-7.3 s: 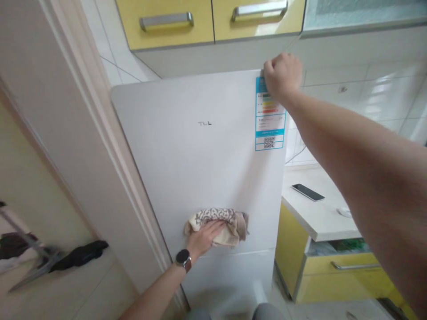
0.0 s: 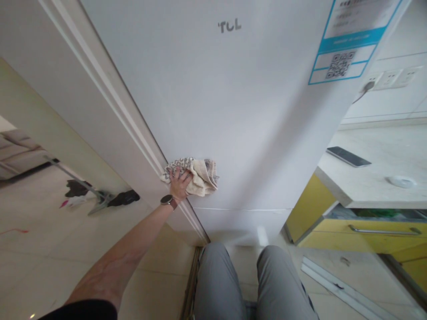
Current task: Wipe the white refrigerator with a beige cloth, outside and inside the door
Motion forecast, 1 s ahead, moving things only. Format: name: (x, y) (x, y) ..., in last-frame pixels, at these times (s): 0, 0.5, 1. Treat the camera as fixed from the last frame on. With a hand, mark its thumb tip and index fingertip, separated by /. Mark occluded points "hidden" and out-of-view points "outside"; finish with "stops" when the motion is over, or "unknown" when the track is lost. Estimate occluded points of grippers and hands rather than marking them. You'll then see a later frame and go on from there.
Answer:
beige patterned cloth: (193, 176) (203, 202) hidden
left hand: (197, 188)/(194, 176) (195, 211)/(205, 204) unknown

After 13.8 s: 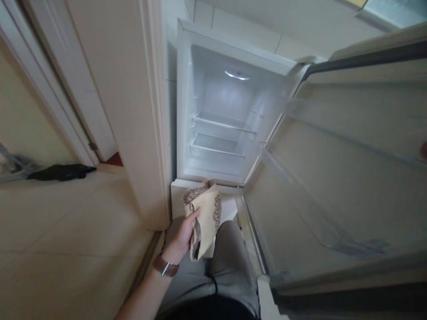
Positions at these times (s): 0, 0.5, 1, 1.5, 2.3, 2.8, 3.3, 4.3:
beige patterned cloth: hidden (203, 218) (211, 220) (276, 200) (259, 205) (244, 195) (231, 185) (234, 184)
white upper refrigerator door: hidden hidden (384, 172) (375, 173) (367, 174) (368, 178) (371, 177) (368, 180)

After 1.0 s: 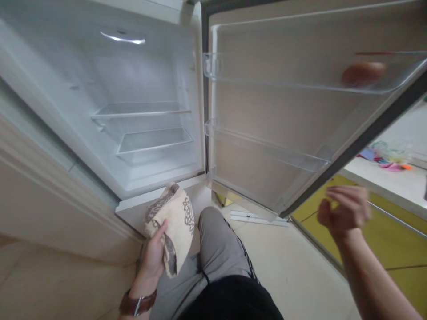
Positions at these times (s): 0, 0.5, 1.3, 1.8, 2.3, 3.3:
beige patterned cloth: (173, 228) (230, 173) (221, 183) (204, 181) (187, 178) (189, 175)
white upper refrigerator door: (294, 111) (291, 115) (286, 117) (288, 121) (289, 119) (287, 123)
left hand: (168, 222)/(172, 215) (231, 189)/(235, 186) (218, 186)/(217, 186) unknown
right hand: (323, 194)/(321, 187) (265, 211)/(271, 219) (260, 215)/(267, 225) (259, 217)/(264, 226) (256, 219)/(260, 229) (254, 221)/(257, 231)

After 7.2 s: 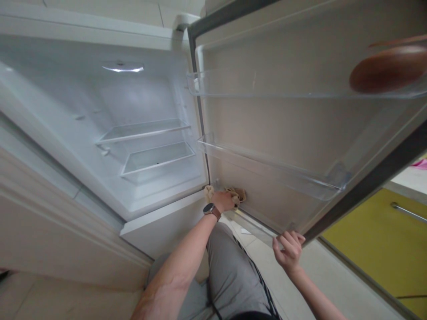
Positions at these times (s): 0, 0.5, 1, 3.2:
beige patterned cloth: (228, 196) (230, 195) (180, 192) (216, 209)
white upper refrigerator door: (294, 124) (294, 126) (291, 128) (287, 130)
left hand: (233, 202)/(230, 200) (234, 200)/(234, 197) (179, 187)/(179, 184) (209, 204)/(213, 205)
right hand: (275, 236)/(279, 247) (275, 235)/(279, 247) (274, 236)/(277, 247) (269, 239)/(270, 249)

